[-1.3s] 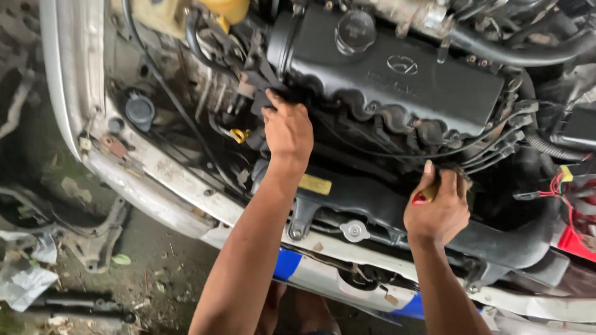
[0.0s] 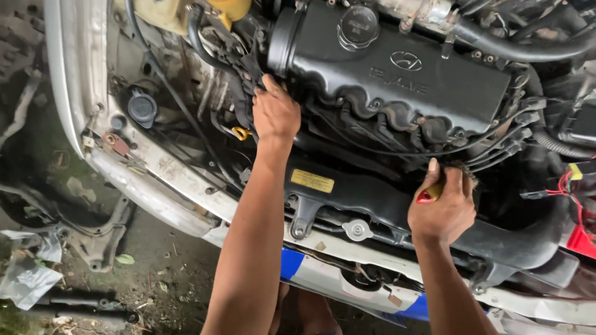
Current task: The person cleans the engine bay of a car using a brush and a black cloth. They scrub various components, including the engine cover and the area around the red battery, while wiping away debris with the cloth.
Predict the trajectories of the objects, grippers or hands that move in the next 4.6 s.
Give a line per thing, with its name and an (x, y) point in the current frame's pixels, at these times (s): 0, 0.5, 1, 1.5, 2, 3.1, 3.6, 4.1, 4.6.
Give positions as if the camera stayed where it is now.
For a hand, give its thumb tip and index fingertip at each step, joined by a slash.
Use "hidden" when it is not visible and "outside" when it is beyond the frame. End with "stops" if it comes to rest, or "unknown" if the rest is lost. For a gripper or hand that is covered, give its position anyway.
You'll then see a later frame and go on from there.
black cloth: (251, 82) (248, 81) (256, 90) (263, 93) (263, 91) (274, 90) (282, 98) (269, 102) (297, 91)
left hand: (285, 87)/(271, 86) (278, 88)/(263, 74) (281, 100)/(268, 87) (286, 115)/(278, 103) (289, 110)/(277, 99) (282, 104)/(266, 91) (282, 80)/(273, 84) (275, 115)/(268, 122) (312, 131)/(312, 132)

